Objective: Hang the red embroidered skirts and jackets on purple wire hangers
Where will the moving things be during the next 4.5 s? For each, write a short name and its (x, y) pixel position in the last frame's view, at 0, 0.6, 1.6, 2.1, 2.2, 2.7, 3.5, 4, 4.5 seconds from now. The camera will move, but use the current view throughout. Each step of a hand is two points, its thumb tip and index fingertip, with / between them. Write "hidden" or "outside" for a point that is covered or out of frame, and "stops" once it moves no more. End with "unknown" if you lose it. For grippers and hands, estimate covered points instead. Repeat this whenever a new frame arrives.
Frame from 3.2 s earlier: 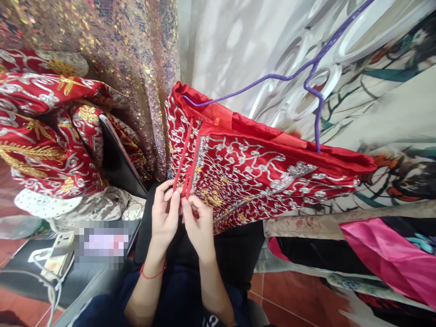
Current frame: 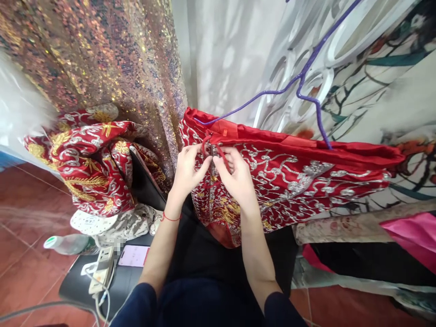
red embroidered skirt: (262, 182) (261, 178) (265, 181) (266, 183) (266, 183) (264, 180) (248, 186) (247, 186) (254, 182)
left hand: (209, 159)/(206, 150) (210, 143)/(213, 146) (192, 133)/(197, 144) (218, 178)/(210, 166) (220, 178)/(208, 167) (215, 158)/(211, 160) (187, 128)/(186, 130) (189, 133)/(187, 134) (192, 125)/(194, 112)
right hand: (214, 158)/(214, 153) (217, 144)/(210, 147) (215, 163)/(209, 168) (213, 161)/(206, 162) (213, 160)/(208, 160) (213, 153)/(208, 152) (253, 138)/(244, 139) (250, 140)/(245, 139) (306, 144)/(317, 132)

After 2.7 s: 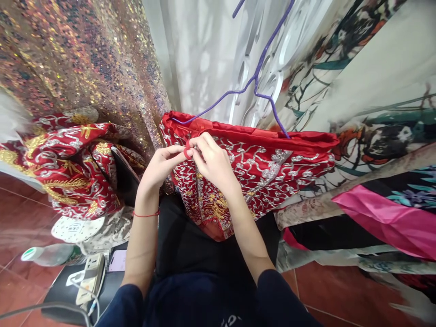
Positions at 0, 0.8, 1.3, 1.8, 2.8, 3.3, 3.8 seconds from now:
red embroidered skirt: (242, 173) (229, 180) (230, 180) (233, 177) (223, 174) stops
red and gold embroidered jacket: (72, 168) (72, 168) (72, 168) (72, 168) (72, 168) (72, 168) (43, 149)
left hand: (193, 154)/(191, 157) (167, 128)/(167, 130) (170, 133)/(169, 134) (171, 125)/(172, 113) (154, 154)/(154, 145) (140, 189)/(144, 187) (72, 181)/(75, 179)
right hand: (191, 150)/(188, 149) (225, 134)/(220, 136) (224, 136)/(221, 137) (265, 137)/(274, 126) (169, 151)/(166, 149) (67, 180)/(68, 185) (69, 108)/(82, 115)

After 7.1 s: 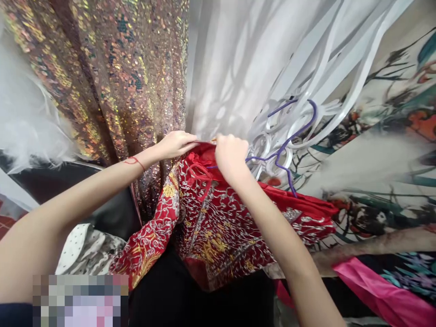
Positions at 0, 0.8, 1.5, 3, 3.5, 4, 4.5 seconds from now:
red and gold embroidered jacket: (163, 209) (200, 200) (202, 225) (166, 196) (169, 194) (172, 189) (174, 215)
purple wire hanger: (281, 150) (274, 151) (271, 149) (272, 150) stops
left hand: (197, 144)/(197, 147) (258, 84)/(224, 106) (266, 157)/(255, 166) (208, 180)/(180, 172) (197, 168)/(177, 148) (175, 157)/(178, 147) (176, 186)/(173, 184)
right hand: (219, 142)/(216, 145) (302, 173)/(299, 182) (264, 182)/(257, 189) (264, 171)/(273, 177) (264, 171)/(272, 177) (263, 171)/(269, 177) (264, 173)/(273, 180)

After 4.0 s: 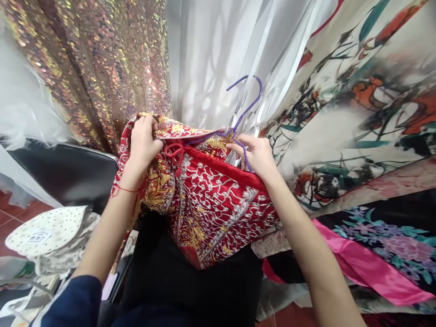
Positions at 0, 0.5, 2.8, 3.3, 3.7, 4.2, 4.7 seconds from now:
red and gold embroidered jacket: (153, 168) (145, 179) (186, 183) (189, 174) (192, 170) (193, 168) (204, 164)
left hand: (156, 141)/(158, 131) (146, 155)/(145, 155) (234, 136)/(228, 148) (274, 132)/(274, 113) (276, 133)/(272, 138) (280, 153)/(290, 144) (255, 204)/(242, 188)
right hand: (224, 144)/(235, 152) (225, 146)/(238, 154) (253, 163)/(261, 168) (306, 125)/(295, 132) (272, 158)/(277, 162) (320, 150)/(313, 147) (310, 182)/(305, 174)

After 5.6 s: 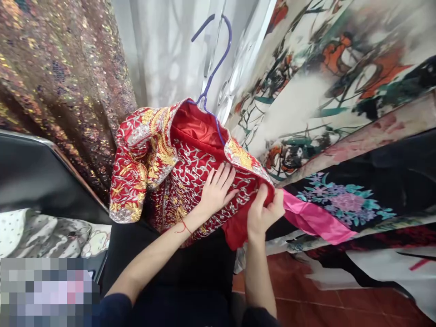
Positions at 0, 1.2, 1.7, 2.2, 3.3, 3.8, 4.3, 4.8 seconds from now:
red and gold embroidered jacket: (174, 154) (199, 165) (199, 169) (220, 165) (198, 176) (205, 179) (206, 175) (198, 171)
left hand: (235, 189)/(235, 169) (222, 210)/(213, 213) (216, 212)/(223, 201) (262, 193)/(256, 190) (193, 168)/(194, 170) (125, 139)/(127, 133) (116, 141)/(121, 135) (140, 168)/(138, 165)
right hand: (265, 184)/(262, 194) (260, 174)/(249, 174) (250, 163)/(248, 169) (319, 142)/(310, 157) (260, 204)/(258, 216) (259, 189)/(255, 188) (260, 189)/(259, 193) (248, 187)/(246, 192)

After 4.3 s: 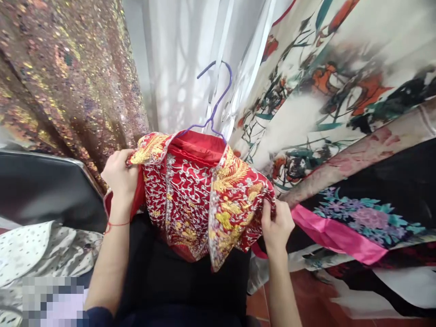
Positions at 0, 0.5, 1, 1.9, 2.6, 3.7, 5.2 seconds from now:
red and gold embroidered jacket: (215, 186) (207, 183) (205, 179) (199, 178) (199, 169) (199, 158) (205, 168)
left hand: (134, 158)/(138, 152) (154, 181)/(153, 179) (143, 150)/(135, 139) (161, 153)/(145, 136) (188, 181)/(186, 187) (211, 164)/(209, 167) (172, 254)/(170, 250)
right hand: (268, 200)/(267, 204) (256, 197)/(254, 202) (217, 197)/(221, 192) (218, 157)/(220, 155) (210, 178)/(220, 182) (212, 168)/(203, 162) (185, 248)/(187, 244)

